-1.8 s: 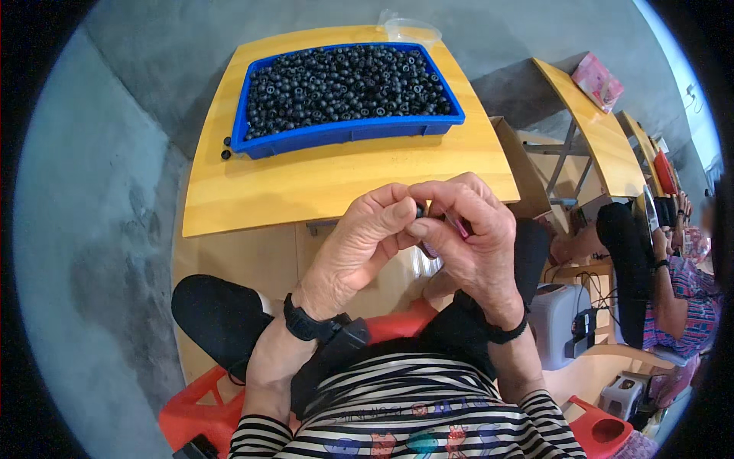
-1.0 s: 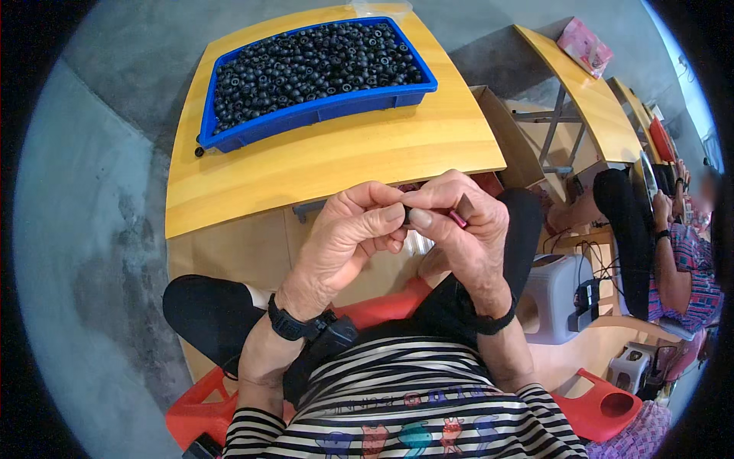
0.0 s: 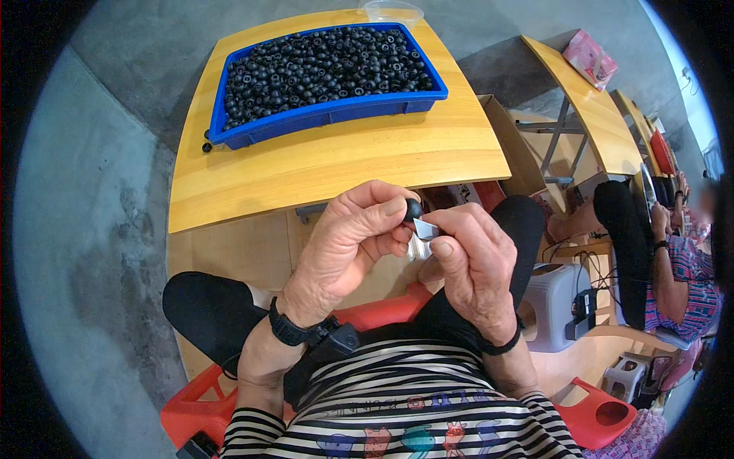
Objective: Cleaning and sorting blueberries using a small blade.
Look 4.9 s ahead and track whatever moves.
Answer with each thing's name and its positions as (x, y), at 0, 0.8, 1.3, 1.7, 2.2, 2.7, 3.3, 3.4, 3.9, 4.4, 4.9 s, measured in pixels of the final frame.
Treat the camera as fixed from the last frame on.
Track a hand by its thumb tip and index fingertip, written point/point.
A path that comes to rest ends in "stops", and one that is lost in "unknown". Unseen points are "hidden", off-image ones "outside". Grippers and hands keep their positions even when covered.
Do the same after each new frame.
small blade with pink handle: (430, 231) (429, 228) (471, 215) (455, 221) (461, 216) (454, 218) (541, 167) (542, 169) (529, 184) (465, 219) (474, 222)
dark round berry-like bead: (412, 209) (418, 215) (413, 214) (425, 222) (426, 220) (428, 227) hidden hidden hidden hidden hidden
dark round berry-like bead: hidden hidden hidden hidden hidden hidden hidden hidden (344, 126) (414, 214) (430, 219)
left hand: (392, 201)/(406, 197) (399, 208)/(410, 202) (398, 208)/(404, 201) (410, 219)/(411, 209) (409, 212)/(415, 206) (420, 221)/(420, 218) (314, 96)/(308, 89) (316, 102)/(310, 93) (332, 112)/(344, 117) (398, 194)/(416, 200) (418, 216)/(429, 208)
right hand: (428, 237)/(434, 220) (428, 232)/(436, 228) (470, 207)/(458, 206) (420, 234)/(428, 221) (427, 223)/(426, 219) (436, 222)/(430, 229) (543, 151)/(536, 153) (542, 154)/(535, 155) (498, 194)/(492, 182) (412, 229)/(417, 190) (425, 232)/(429, 203)

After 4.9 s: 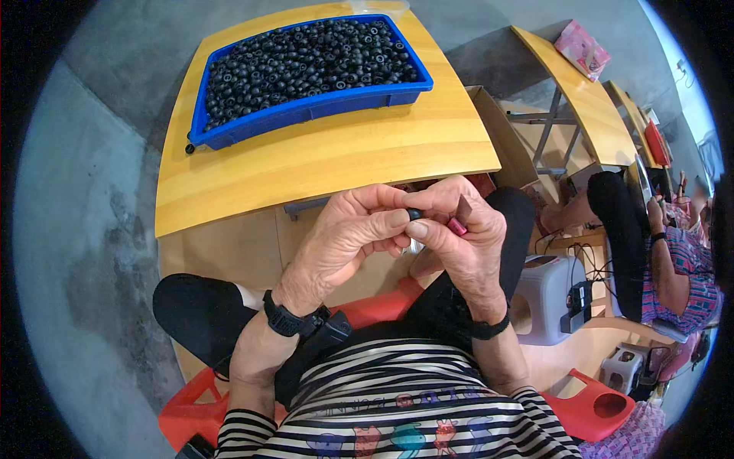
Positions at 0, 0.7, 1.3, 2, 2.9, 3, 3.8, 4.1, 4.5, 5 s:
small blade with pink handle: (460, 218) (474, 212) (469, 218) (443, 250) (426, 244) (427, 242) (463, 239) (457, 241) (469, 223) (441, 254)
dark round berry-like bead: (413, 216) (411, 216) (414, 232) (407, 226) (415, 229) (415, 227) (419, 232) (425, 234) (431, 240) (423, 233)
left hand: (399, 214)/(412, 204) (392, 213)/(403, 201) (397, 224)/(397, 218) (392, 218)/(398, 208) (395, 218)/(403, 211) (396, 218)/(404, 211) (400, 223)/(408, 216) (408, 226)/(412, 223) (412, 226)/(417, 229) (403, 222)/(410, 223)
right hand: (408, 229)/(412, 199) (435, 213)/(426, 198) (422, 227)/(424, 223) (435, 266)/(436, 239) (418, 255)/(432, 236) (418, 252)/(432, 236) (429, 249)/(435, 226) (421, 245)/(433, 232) (446, 229)/(437, 237) (433, 264)/(438, 243)

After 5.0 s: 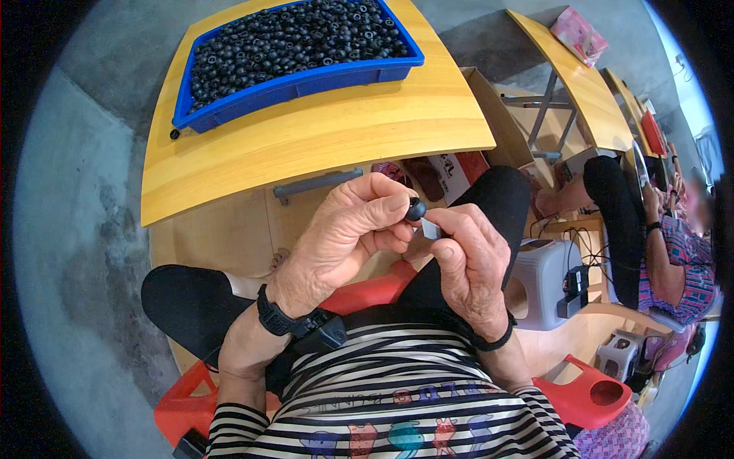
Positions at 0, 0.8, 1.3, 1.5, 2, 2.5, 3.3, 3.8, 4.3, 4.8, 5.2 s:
small blade with pink handle: (435, 231) (431, 221) (451, 207) (459, 206) (462, 203) (459, 214) (541, 145) (528, 184) (526, 201) (520, 191) (406, 135)
dark round berry-like bead: (415, 209) (414, 208) (418, 215) (424, 215) (427, 228) (424, 223) hidden hidden hidden hidden hidden
dark round berry-like bead: hidden hidden hidden hidden hidden hidden hidden hidden hidden (300, 63) (325, 122)
left hand: (393, 197)/(401, 198) (396, 193)/(402, 197) (403, 206)/(406, 207) (405, 205)/(409, 202) (416, 219)/(409, 211) (418, 217)/(412, 205) (289, 70)/(284, 63) (309, 76)/(299, 76) (300, 59)/(290, 60) (288, 62)/(295, 53) (301, 117)/(321, 111)
right hand: (426, 242)/(432, 219) (425, 229)/(432, 214) (448, 196)/(434, 200) (432, 215)/(430, 202) (438, 207)/(433, 220) (427, 218)/(428, 214) (532, 131)/(530, 127) (510, 183)/(503, 178) (508, 199)/(499, 194) (494, 194)/(484, 182) (351, 154)/(357, 112)

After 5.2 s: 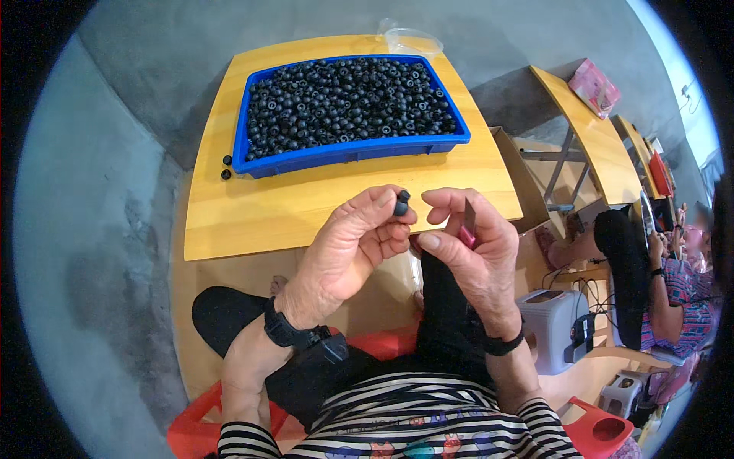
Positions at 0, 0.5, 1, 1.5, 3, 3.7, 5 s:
small blade with pink handle: (468, 226) (401, 212) (419, 195) (423, 206) (381, 222) (380, 220) (405, 208)
dark round berry-like bead: (400, 205) (375, 197) (376, 196) (386, 213) (371, 211) (369, 212) (381, 226)
left hand: (381, 198)/(396, 194) (359, 186)/(374, 186) (362, 185)/(373, 191) (371, 205)/(381, 210) (357, 204)/(365, 204) (357, 206)/(362, 206) (369, 220)/(370, 219)
right hand: (421, 236)/(429, 201) (380, 208)/(372, 180) (382, 212)/(386, 186) (390, 214)/(390, 204) (378, 228)/(386, 219) (378, 226)/(386, 221) (388, 218)/(387, 227)

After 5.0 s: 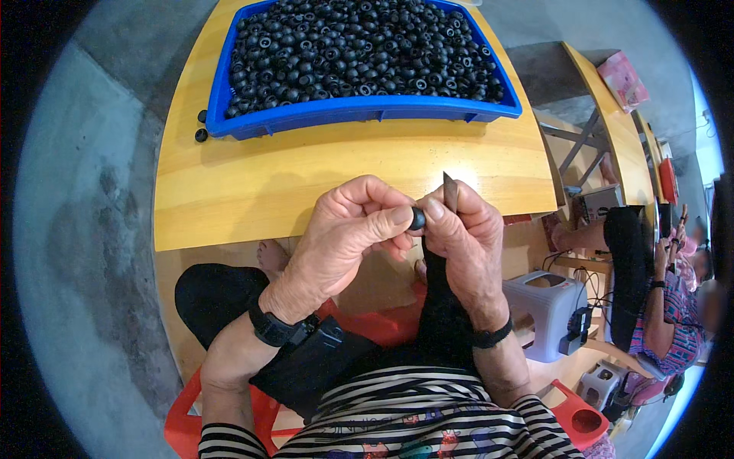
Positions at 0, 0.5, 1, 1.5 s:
small blade with pink handle: (451, 199) (454, 205) (450, 200) (443, 222)
left hand: (402, 210)/(401, 207) (391, 197)/(393, 198) (395, 206)/(401, 202) (405, 212)/(404, 196)
right hand: (428, 210)/(423, 219) (426, 218)/(422, 209) (423, 214)/(418, 209) (414, 231)/(410, 213)

